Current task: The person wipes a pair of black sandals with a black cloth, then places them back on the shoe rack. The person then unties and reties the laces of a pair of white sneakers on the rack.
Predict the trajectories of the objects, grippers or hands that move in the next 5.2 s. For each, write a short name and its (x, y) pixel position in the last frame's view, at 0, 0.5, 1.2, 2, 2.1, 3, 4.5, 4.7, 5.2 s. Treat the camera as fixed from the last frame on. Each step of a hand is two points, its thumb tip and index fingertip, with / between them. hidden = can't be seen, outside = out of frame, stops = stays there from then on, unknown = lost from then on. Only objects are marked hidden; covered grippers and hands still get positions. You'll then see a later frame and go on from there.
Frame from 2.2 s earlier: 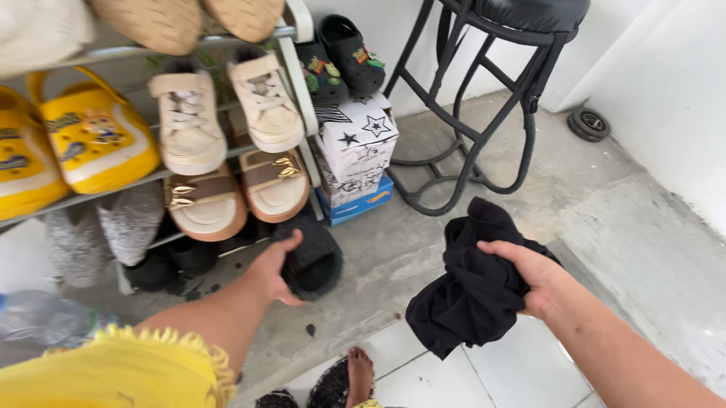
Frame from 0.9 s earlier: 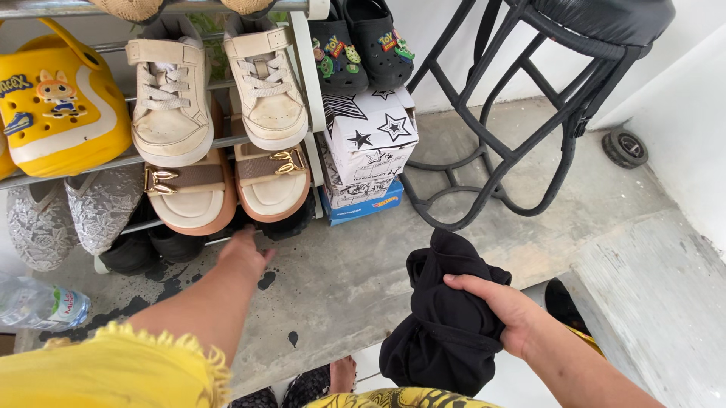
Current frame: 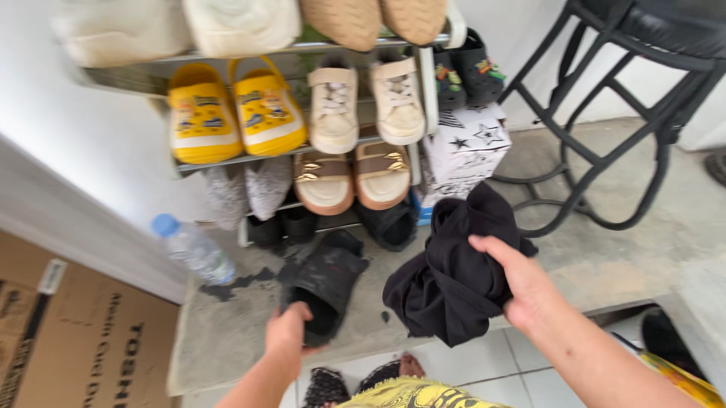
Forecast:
black cloth: (454, 270) (433, 222) (644, 142) (604, 137) (580, 133) (525, 102) (631, 191) (432, 202) (400, 275)
black slide sandal with red marks: (323, 283) (376, 281) (407, 218) (399, 236) (391, 250) (368, 282) (375, 227) (234, 391) (326, 177)
left hand: (307, 309)/(299, 302) (369, 290)/(369, 248) (312, 276)/(326, 212) (272, 288)/(320, 228) (268, 307)/(321, 232) (253, 354)/(298, 260) (271, 128)/(419, 128) unknown
right hand: (477, 238)/(468, 238) (421, 205)/(460, 188) (639, 43)/(684, 26) (537, 154)/(543, 75) (525, 131)/(549, 82) (491, 143)/(548, 73) (639, 191)/(663, 66) (382, 297)/(463, 153) (341, 401)/(405, 273)

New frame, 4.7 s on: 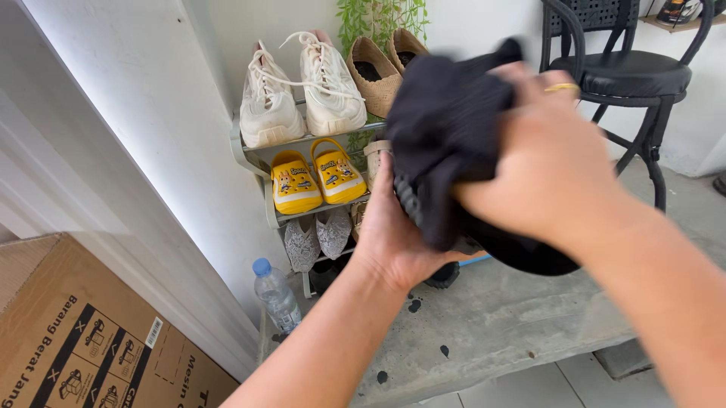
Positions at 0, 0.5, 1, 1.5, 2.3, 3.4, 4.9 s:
black cloth: (459, 142) (450, 206) (423, 190) (453, 210) (593, 226) (575, 202) (618, 240)
black slide sandal with red marks: (411, 198) (406, 166) (412, 284) (453, 300) (561, 250) (648, 315) (558, 156)
left hand: (378, 139)/(475, 134) (383, 178)/(447, 178) (377, 199)/(447, 207) (452, 240)/(465, 249) (490, 266)/(545, 239) (633, 272)/(609, 262) (561, 159)/(582, 158)
right hand: (448, 182)/(466, 125) (431, 281)/(452, 209) (415, 205)/(483, 136) (441, 216)/(465, 183) (590, 214)/(568, 215) (625, 197)/(598, 155) (603, 249)/(614, 226)

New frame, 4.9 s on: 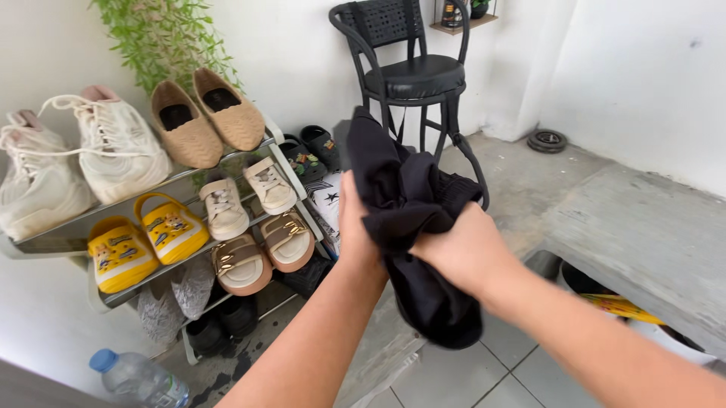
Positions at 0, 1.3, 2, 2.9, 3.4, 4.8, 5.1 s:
black cloth: (414, 221) (524, 115) (456, 106) (389, 118) (421, 131) (404, 156) (421, 211)
black slide sandal with red marks: (357, 159) (430, 206) (419, 211) (391, 238) (382, 229) (374, 254) (358, 248)
left hand: (355, 162)/(381, 154) (361, 210)/(434, 179) (345, 206)/(417, 201) (340, 215)/(378, 222) (308, 238)/(366, 226) (302, 251)/(367, 233) (300, 253)/(361, 227)
right hand: (400, 234)/(412, 209) (476, 103)/(487, 87) (439, 83)/(424, 102) (372, 182)/(377, 99) (396, 148)/(406, 133) (398, 182)/(413, 141) (402, 195)/(389, 204)

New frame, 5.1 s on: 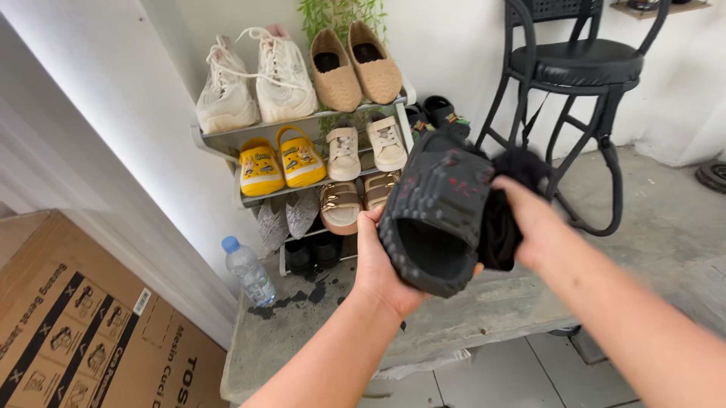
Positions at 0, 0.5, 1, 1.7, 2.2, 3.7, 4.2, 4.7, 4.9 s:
black cloth: (510, 204) (465, 273) (468, 285) (461, 254) (461, 254) (456, 262) (450, 245) (392, 202) (353, 206)
black slide sandal with red marks: (437, 213) (399, 267) (347, 277) (360, 260) (356, 245) hidden hidden hidden hidden
left hand: (384, 200)/(446, 196) (384, 281)/(389, 288) (345, 299)/(335, 288) (359, 277)/(346, 269) (355, 253)/(342, 247) (381, 286)/(382, 285) (438, 253)/(427, 215) (381, 123)/(378, 134) (347, 89)/(363, 115)
right hand: (496, 182)/(479, 188) (463, 246)/(454, 253) (473, 263)/(465, 273) (425, 239)/(430, 239) (409, 245)/(416, 241) (436, 256)/(472, 236) (457, 221)/(460, 224) (419, 94)/(429, 97) (375, 106)/(370, 96)

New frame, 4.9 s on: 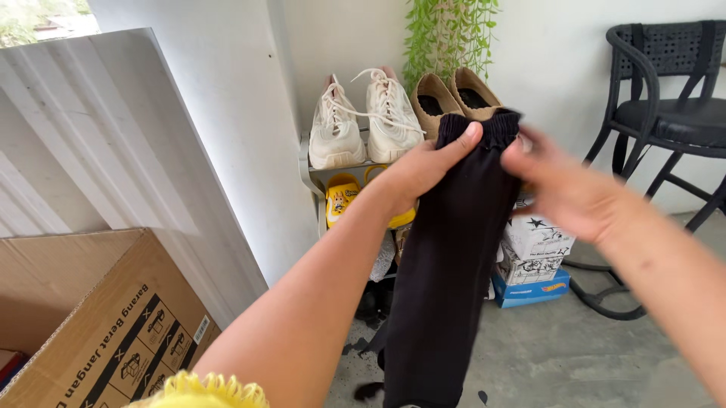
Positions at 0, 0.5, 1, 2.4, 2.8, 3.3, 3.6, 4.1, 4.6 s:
black cloth: (454, 255) (476, 228) (480, 258) (579, 248) (664, 215) (686, 244) (693, 211) (666, 180) (689, 178)
small black clog with Toy Story logo: (525, 157) (525, 157) (525, 157) (525, 157) (525, 157) (505, 153) (539, 120) (613, 172) (600, 208)
left hand: (477, 128)/(469, 154) (375, 269)/(424, 317) (437, 239)/(472, 247) (550, 181)/(561, 199) (575, 186)/(554, 177) (526, 169)/(497, 146) (558, 137)/(534, 122) (621, 183)/(611, 193) (630, 249)/(578, 219)
right hand: (513, 150)/(488, 135) (480, 158)/(473, 156) (528, 197)/(501, 205) (644, 198)/(570, 208) (717, 175)/(656, 189) outside/(680, 219) outside/(697, 186) (663, 161)/(705, 143) (692, 135)/(709, 140)

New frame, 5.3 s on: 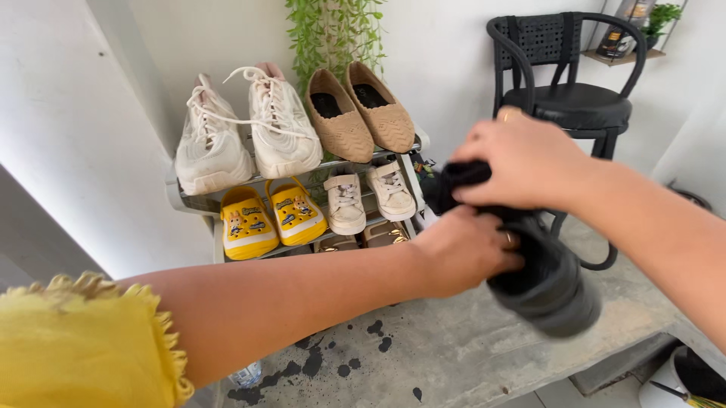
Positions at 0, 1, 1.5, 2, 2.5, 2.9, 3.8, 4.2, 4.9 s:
black cloth: (476, 187) (569, 239) (585, 219) (535, 259) (586, 261) (595, 259) (570, 240) (591, 166) (609, 176)
small black clog with Toy Story logo: (539, 278) (483, 268) (450, 250) (470, 168) (467, 155) (429, 163) (437, 158) stops
small black clog with green charms: (431, 148) (431, 148) (431, 148) (431, 148) (431, 148) (431, 148) (424, 144) (488, 126) (524, 199)
left hand: (484, 267)/(504, 275) (443, 280)/(467, 265) (434, 287)/(455, 252) (484, 184)/(476, 187) (479, 155)/(468, 139) (430, 149)/(425, 145) (413, 158)/(404, 143) (483, 148)/(462, 142) (528, 197)/(535, 204)
right hand: (470, 197)/(466, 160) (518, 225)/(532, 210) (540, 195)/(564, 179) (505, 244)/(520, 230) (563, 236)/(581, 241) (570, 237)/(585, 246) (550, 219)/(565, 225) (592, 139)/(596, 141) (575, 150)/(576, 135)

